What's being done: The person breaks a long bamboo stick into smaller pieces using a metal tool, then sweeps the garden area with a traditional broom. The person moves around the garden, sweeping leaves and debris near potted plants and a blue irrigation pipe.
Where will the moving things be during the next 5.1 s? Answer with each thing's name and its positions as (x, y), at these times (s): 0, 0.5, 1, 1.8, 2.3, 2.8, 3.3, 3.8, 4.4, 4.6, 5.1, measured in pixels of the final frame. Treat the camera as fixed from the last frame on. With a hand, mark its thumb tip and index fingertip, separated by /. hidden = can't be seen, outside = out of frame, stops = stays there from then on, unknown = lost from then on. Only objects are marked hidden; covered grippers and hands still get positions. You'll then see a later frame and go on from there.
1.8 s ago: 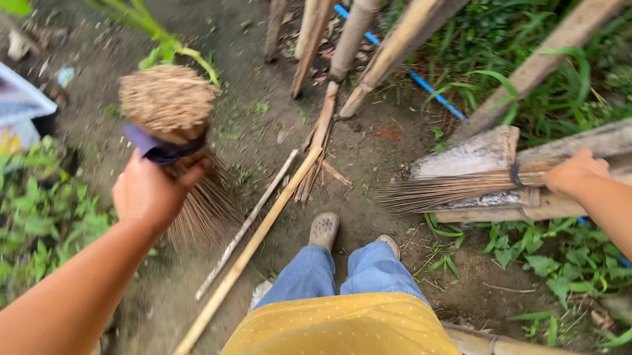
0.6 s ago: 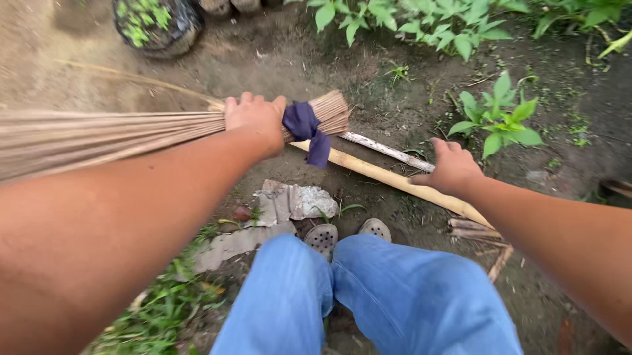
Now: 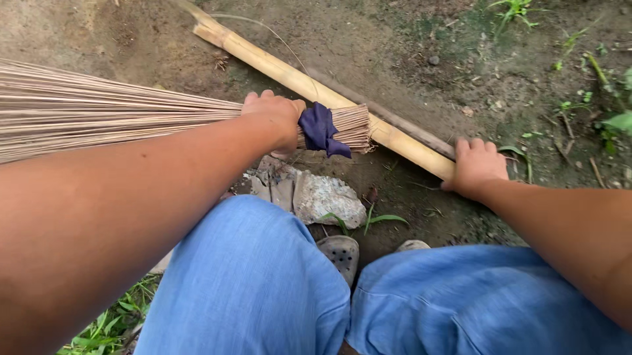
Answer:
large stick broom with purple cloth band: (168, 113) outside hidden hidden hidden hidden hidden hidden hidden hidden hidden
pair of long bamboo sticks: (380, 126) (418, 29) hidden hidden hidden hidden hidden hidden hidden hidden hidden
left hand: (275, 149)/(292, 117) (109, 254)/(156, 174) unknown
right hand: (443, 186)/(460, 138) outside unknown

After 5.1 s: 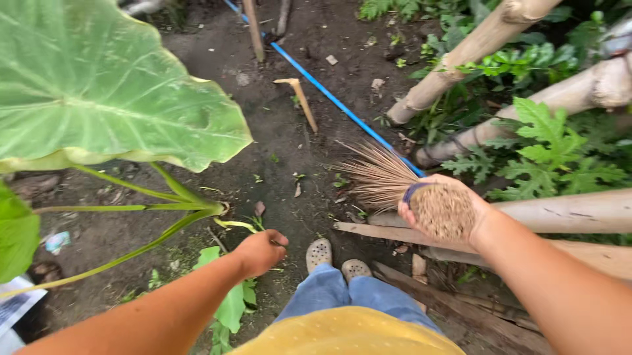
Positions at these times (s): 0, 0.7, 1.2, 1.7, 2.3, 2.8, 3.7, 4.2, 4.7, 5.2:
large stick broom with purple cloth band: (407, 189) (439, 217) (390, 224) (438, 159) (426, 181) (445, 179) (353, 203) (305, 190) (327, 210) (314, 239)
left hand: (284, 253)/(284, 244) (271, 250)/(274, 242) (258, 285)/(260, 277) (274, 279)/(273, 271) (288, 293)/(287, 286) (282, 302)/(281, 294) outside outside outside outside
right hand: (424, 177)/(413, 193) (468, 211)/(461, 242) (407, 230)/(420, 259) (444, 164)/(453, 186) (443, 198)/(457, 218) (477, 198)/(496, 212) (376, 210)/(388, 205) (335, 197)/(342, 187) (358, 190)/(348, 182) (342, 225)/(346, 214)

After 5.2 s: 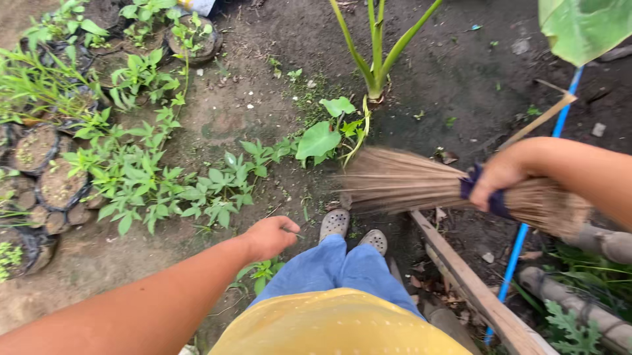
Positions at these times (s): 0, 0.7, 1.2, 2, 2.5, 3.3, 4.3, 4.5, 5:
large stick broom with purple cloth band: (449, 187) (424, 233) (572, 241) (561, 318) (606, 315) (589, 325) (534, 253) (490, 225) (553, 248)
left hand: (294, 240)/(295, 232) (287, 252)/(288, 244) (309, 229)/(311, 224) (337, 213)/(338, 209) (339, 209)/(341, 205) (351, 202)/(354, 198) (324, 217)/(329, 214) (338, 214)/(344, 212) (320, 214)/(323, 210)
right hand: (486, 208)/(495, 208) (458, 265)/(464, 261) (602, 295)/(597, 319) (604, 336)/(566, 348) outside outside (558, 250)/(546, 254) (504, 229)/(479, 245) (558, 257)/(531, 265)

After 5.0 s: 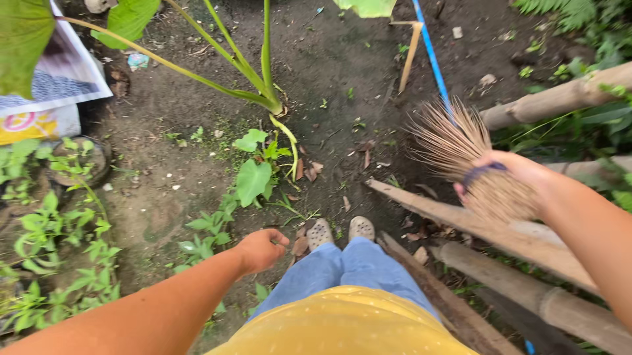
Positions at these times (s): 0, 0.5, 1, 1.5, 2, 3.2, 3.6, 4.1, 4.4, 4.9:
large stick broom with purple cloth band: (469, 160) (464, 231) (457, 168) (483, 164) (489, 184) (430, 177) (366, 77) (416, 82) (377, 110) (403, 156)
left hand: (284, 251)/(285, 244) (286, 242)/(289, 236) (298, 239)/(300, 232) (288, 235)/(290, 228) (300, 222)/(303, 215) (249, 275)/(251, 267) (266, 281)/(265, 272) (293, 297)/(282, 291) (310, 277)/(302, 269) outside/(302, 351)
right hand: (476, 166)/(464, 183) (494, 239)/(475, 265) (488, 162)/(465, 175) (511, 134)/(494, 127) (497, 179)/(469, 186) (474, 189)/(495, 206) (379, 103)/(388, 97) (449, 79)/(474, 73) (395, 124)/(411, 123) (437, 158)/(467, 159)

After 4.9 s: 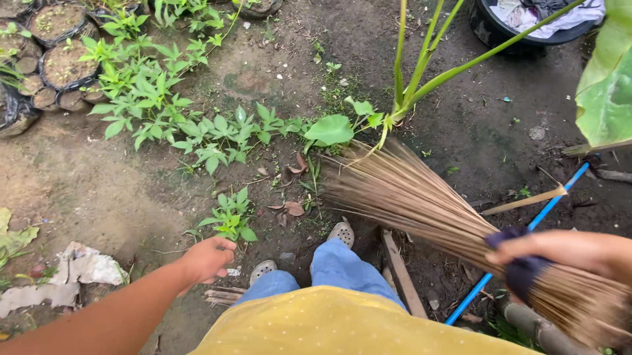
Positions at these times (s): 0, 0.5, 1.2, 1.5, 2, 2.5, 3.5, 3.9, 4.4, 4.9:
large stick broom with purple cloth band: (464, 232) (294, 265) (280, 302) (300, 303) (153, 347) (363, 260) (484, 178) (424, 223) (373, 139) (328, 46)
left hand: (232, 256)/(235, 248) (202, 267)/(209, 256) (141, 319)/(154, 305) (148, 312)/(159, 295) (113, 311)/(126, 301) (164, 265)/(172, 261) (240, 230)/(244, 226) (266, 210)/(270, 205) (220, 182)/(225, 182) (170, 104)/(178, 108)
right hand: (487, 261)/(503, 290) (330, 306)/(340, 310) (297, 330)/outside (286, 330)/(298, 342) outside (403, 325)/(405, 308) (544, 189)/(542, 194) (441, 241)/(452, 246) (408, 172)/(404, 185) (331, 35)/(322, 46)

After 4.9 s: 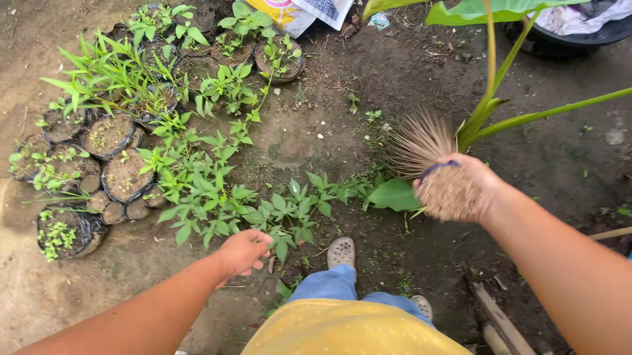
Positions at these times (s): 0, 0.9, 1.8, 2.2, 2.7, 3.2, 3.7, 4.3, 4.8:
large stick broom with purple cloth band: (436, 170) (442, 151) (472, 103) (434, 145) (422, 133) (507, 215) outside (467, 220) (444, 269)
left hand: (267, 247)/(270, 244) (257, 226)/(259, 226) (291, 245)/(292, 239) (311, 289)/(309, 283) (326, 326)/(325, 316) outside outside outside outside
right hand: (439, 159)/(427, 169) (470, 141)/(453, 158) (486, 98)/(493, 128) (474, 144)/(467, 144) (453, 147)/(462, 143) outside/(528, 187) outside (507, 245)/(496, 246) (477, 286)/(481, 298)

